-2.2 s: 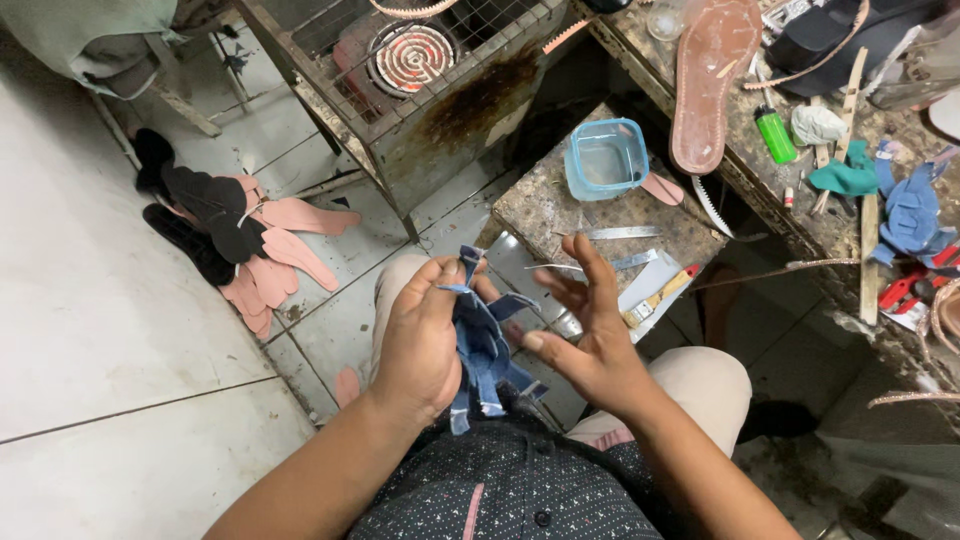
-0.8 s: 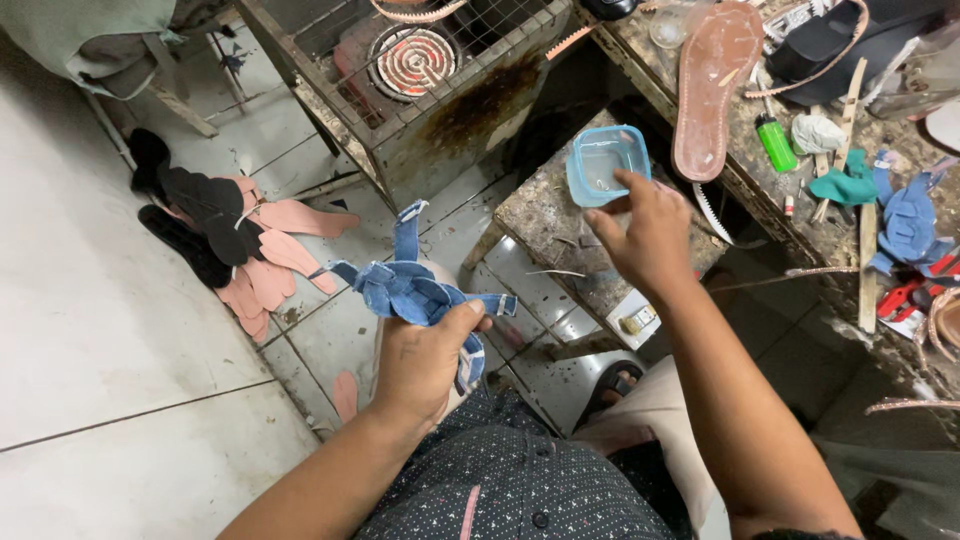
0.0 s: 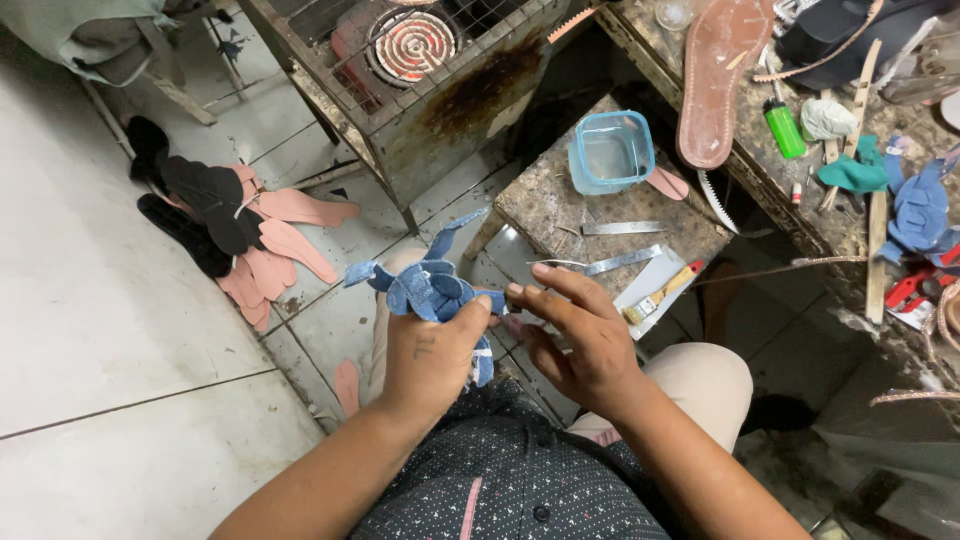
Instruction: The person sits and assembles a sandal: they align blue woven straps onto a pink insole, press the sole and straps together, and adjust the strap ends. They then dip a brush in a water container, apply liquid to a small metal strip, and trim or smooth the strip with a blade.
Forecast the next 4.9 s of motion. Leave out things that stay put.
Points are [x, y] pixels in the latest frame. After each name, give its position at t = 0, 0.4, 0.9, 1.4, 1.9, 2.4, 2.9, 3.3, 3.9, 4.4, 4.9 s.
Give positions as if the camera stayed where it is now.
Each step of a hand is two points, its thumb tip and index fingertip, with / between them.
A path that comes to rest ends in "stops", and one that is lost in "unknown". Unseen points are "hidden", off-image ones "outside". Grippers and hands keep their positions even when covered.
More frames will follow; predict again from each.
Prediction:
blue woven sandal upper: [430, 288] [414, 277] [428, 268] [407, 282] [420, 285] [424, 285] [434, 288] stops
left hand: [480, 301]/[479, 298] [479, 297]/[473, 298] [478, 297]/[475, 280] [472, 295]/[472, 299] [486, 298]/[484, 302] [495, 300]/[490, 303] [493, 298]/[486, 296] [491, 290]/[509, 295] [511, 319]/[513, 309] stops
right hand: [518, 325]/[526, 292] [520, 320]/[521, 302] [586, 195]/[614, 140] [600, 201]/[620, 155] [543, 342]/[542, 287] [541, 346]/[546, 287] [549, 354]/[555, 312] [519, 364]/[575, 321] [563, 336]/[595, 287] [543, 349]/[564, 301] [554, 352]/[564, 322]

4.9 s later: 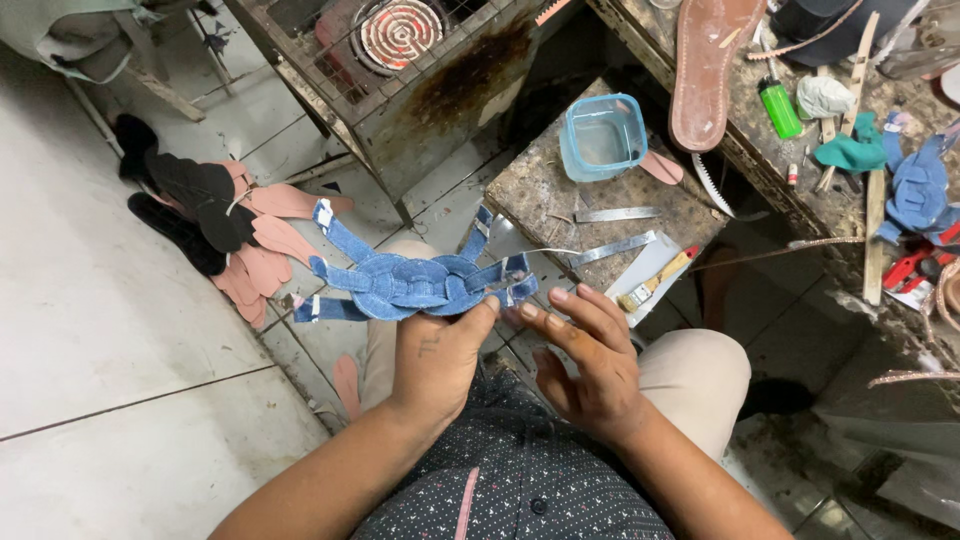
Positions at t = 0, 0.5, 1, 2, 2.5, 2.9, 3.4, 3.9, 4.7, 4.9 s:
blue woven sandal upper: [417, 285] [421, 285] [413, 288] [473, 326] [539, 369] [806, 254] outside outside stops
left hand: [493, 304]/[495, 294] [497, 313]/[499, 298] [490, 313]/[494, 299] [520, 357]/[518, 350] [577, 385]/[585, 357] [490, 272]/[476, 248] [467, 257]/[456, 252] [473, 256]/[462, 250] [533, 320]/[526, 285] [510, 324]/[499, 298]
right hand: [541, 343]/[548, 312] [541, 334]/[541, 304] [553, 334]/[569, 279] [597, 314]/[595, 269] [615, 375]/[603, 339] [890, 300]/[898, 287] outside outside [883, 444]/[864, 388] outside

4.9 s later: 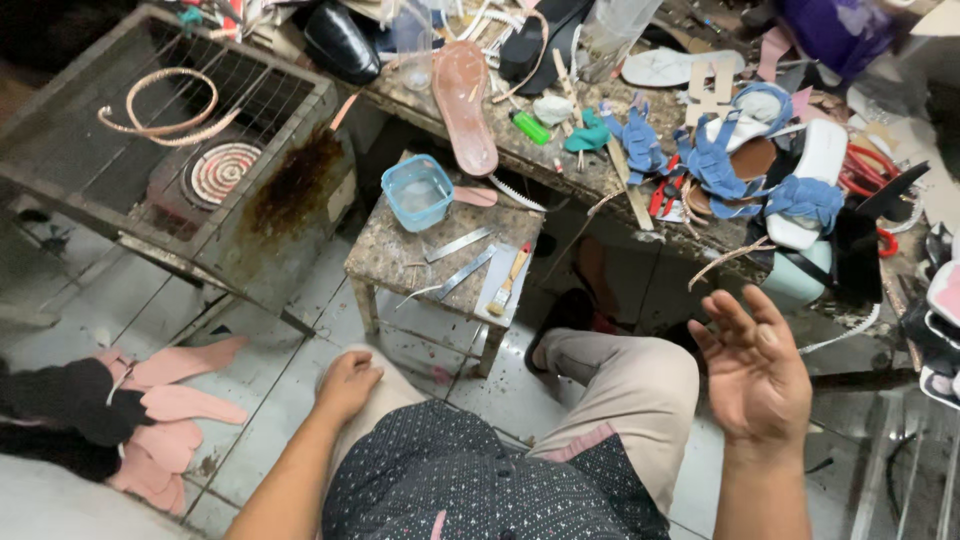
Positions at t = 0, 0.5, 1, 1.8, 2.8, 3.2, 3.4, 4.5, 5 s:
bluish metal strip: [466, 272] [466, 272] [469, 269] [441, 321] stops
red-tipped wooden brush: [509, 279] [509, 279] [509, 279] [509, 279] [509, 279] [509, 279] [509, 279] [510, 246] [452, 171]
left hand: [388, 359]/[375, 343] [419, 319]/[413, 306] [453, 282]/[444, 277] [412, 338]/[418, 338] [404, 340]/[411, 338] [404, 341]/[411, 339] [406, 343]/[413, 342] [400, 346]/[407, 345] [398, 341]/[405, 342]
right hand: [763, 333]/[747, 295] [709, 328]/[693, 309] [575, 344]/[563, 328] [495, 330]/[496, 285] [446, 343]/[437, 290] [518, 291]/[542, 255] [510, 285]/[534, 247] [499, 253]/[512, 244] [427, 177]/[437, 165]

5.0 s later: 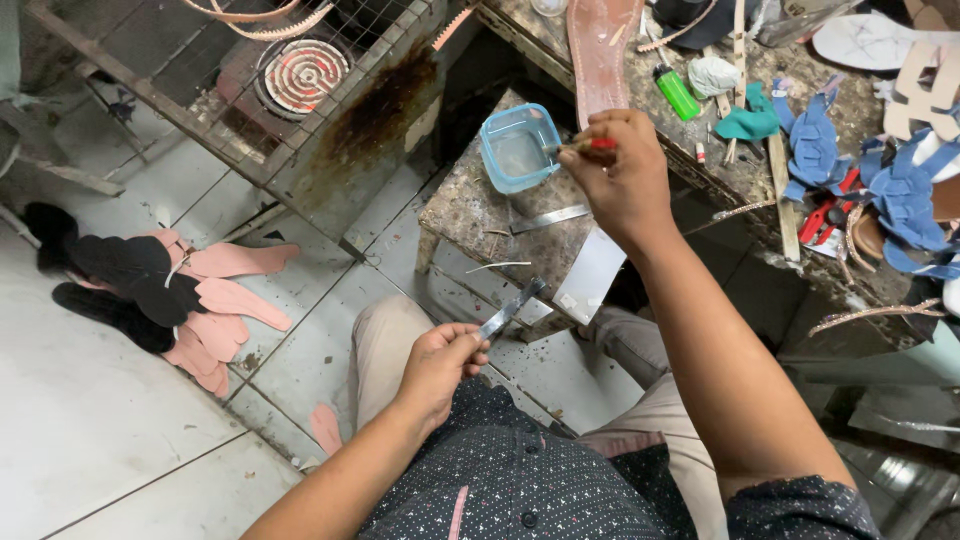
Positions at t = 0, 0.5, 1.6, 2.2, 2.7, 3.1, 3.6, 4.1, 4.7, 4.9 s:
bluish metal strip: [511, 309] [506, 316] [541, 320] [547, 317] [553, 307] [550, 313] [556, 308] [557, 295] [541, 310] [553, 329]
red-tipped wooden brush: [585, 147] [535, 130] [603, 298] [597, 308] [571, 343] [579, 351] [577, 349] [580, 356] [579, 339] [631, 315]
left hand: [476, 336]/[482, 335] [473, 338]/[481, 341] [517, 344]/[525, 344] [523, 344]/[528, 345] [519, 339]/[528, 342] [494, 327]/[525, 339] [507, 328]/[530, 340] [509, 327]/[552, 322] [511, 339]/[524, 339] [516, 347]/[527, 351]
right hand: [563, 160]/[581, 147] [522, 140]/[537, 125] [595, 302]/[606, 284] [584, 317]/[603, 297] [558, 349]/[573, 333] [558, 358]/[574, 340] [560, 352]/[578, 334] [566, 352]/[573, 338] [573, 349]/[587, 333] [610, 320]/[634, 302]

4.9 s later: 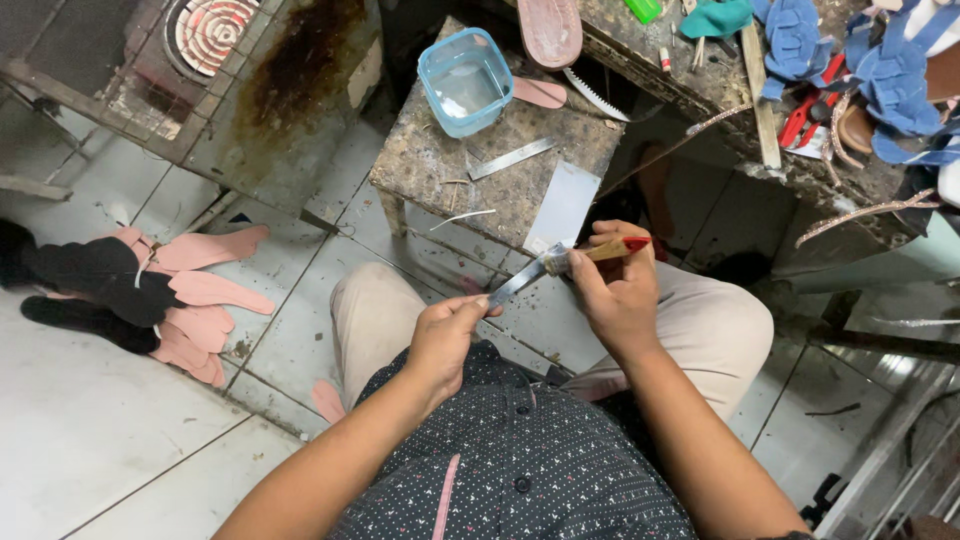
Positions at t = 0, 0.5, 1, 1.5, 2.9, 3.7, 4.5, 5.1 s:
bluish metal strip: [525, 278] [526, 277] [472, 212] [531, 190] stops
silver metal strip: [510, 158] [510, 158] [510, 158] [510, 158] [522, 269] [521, 277] [523, 287] [532, 276]
red-tipped wooden brush: [597, 252] [601, 241] [770, 238] [742, 233] [506, 47] [556, 109] [595, 251] [607, 238]
left hand: [482, 302]/[496, 305] [487, 303]/[499, 304] [447, 251]/[455, 241] [496, 195]/[491, 176] [484, 289]/[485, 276] [480, 297]/[488, 287] [503, 306]/[509, 298] [500, 307]/[507, 296]
right hand: [572, 261]/[595, 237] [584, 245]/[600, 228] [751, 230]/[777, 222] [725, 228]/[742, 219] [493, 65]/[501, 52] [554, 115]/[541, 100] [574, 260]/[588, 243] [590, 244]/[602, 232]

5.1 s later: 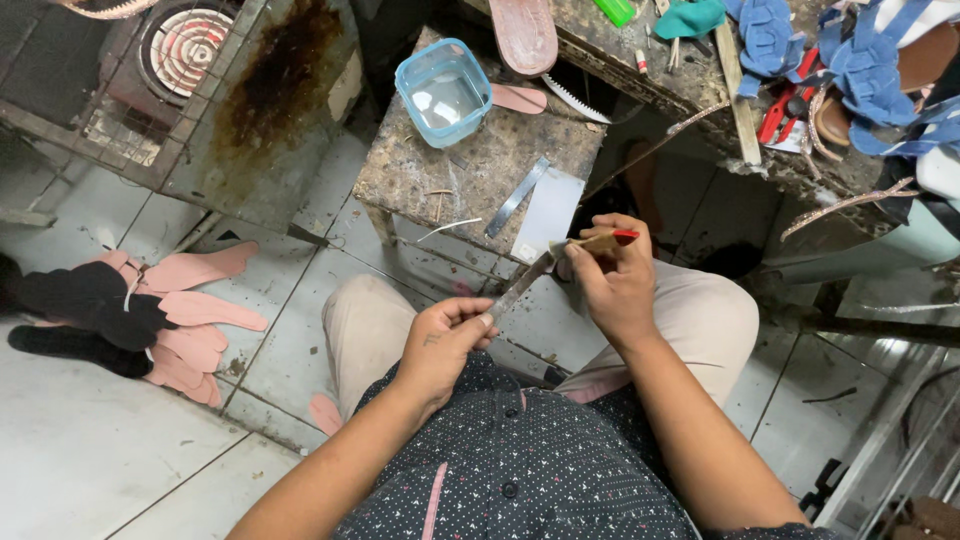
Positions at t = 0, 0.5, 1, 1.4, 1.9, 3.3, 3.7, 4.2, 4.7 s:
silver metal strip: [521, 283] [523, 273] [523, 270] [516, 256] [509, 270] [514, 169] stops
red-tipped wooden brush: [591, 245] [563, 281] [537, 333] [543, 337] [560, 370] [682, 286] [680, 286] [641, 252] [584, 202]
left hand: [488, 318]/[495, 307] [494, 311]/[485, 291] [491, 307]/[484, 280] [496, 297]/[493, 281] [507, 300]/[511, 302] [529, 247]/[538, 222] [532, 256]/[536, 224] [419, 211]/[407, 169] [413, 207]/[408, 197]
right hand: [574, 251]/[585, 239] [542, 291]/[551, 274] [521, 334]/[528, 318] [529, 336]/[533, 323] [543, 368]/[539, 352] [661, 290]/[669, 284] [658, 289]/[666, 282] [628, 259]/[632, 240] [580, 209]/[614, 169]

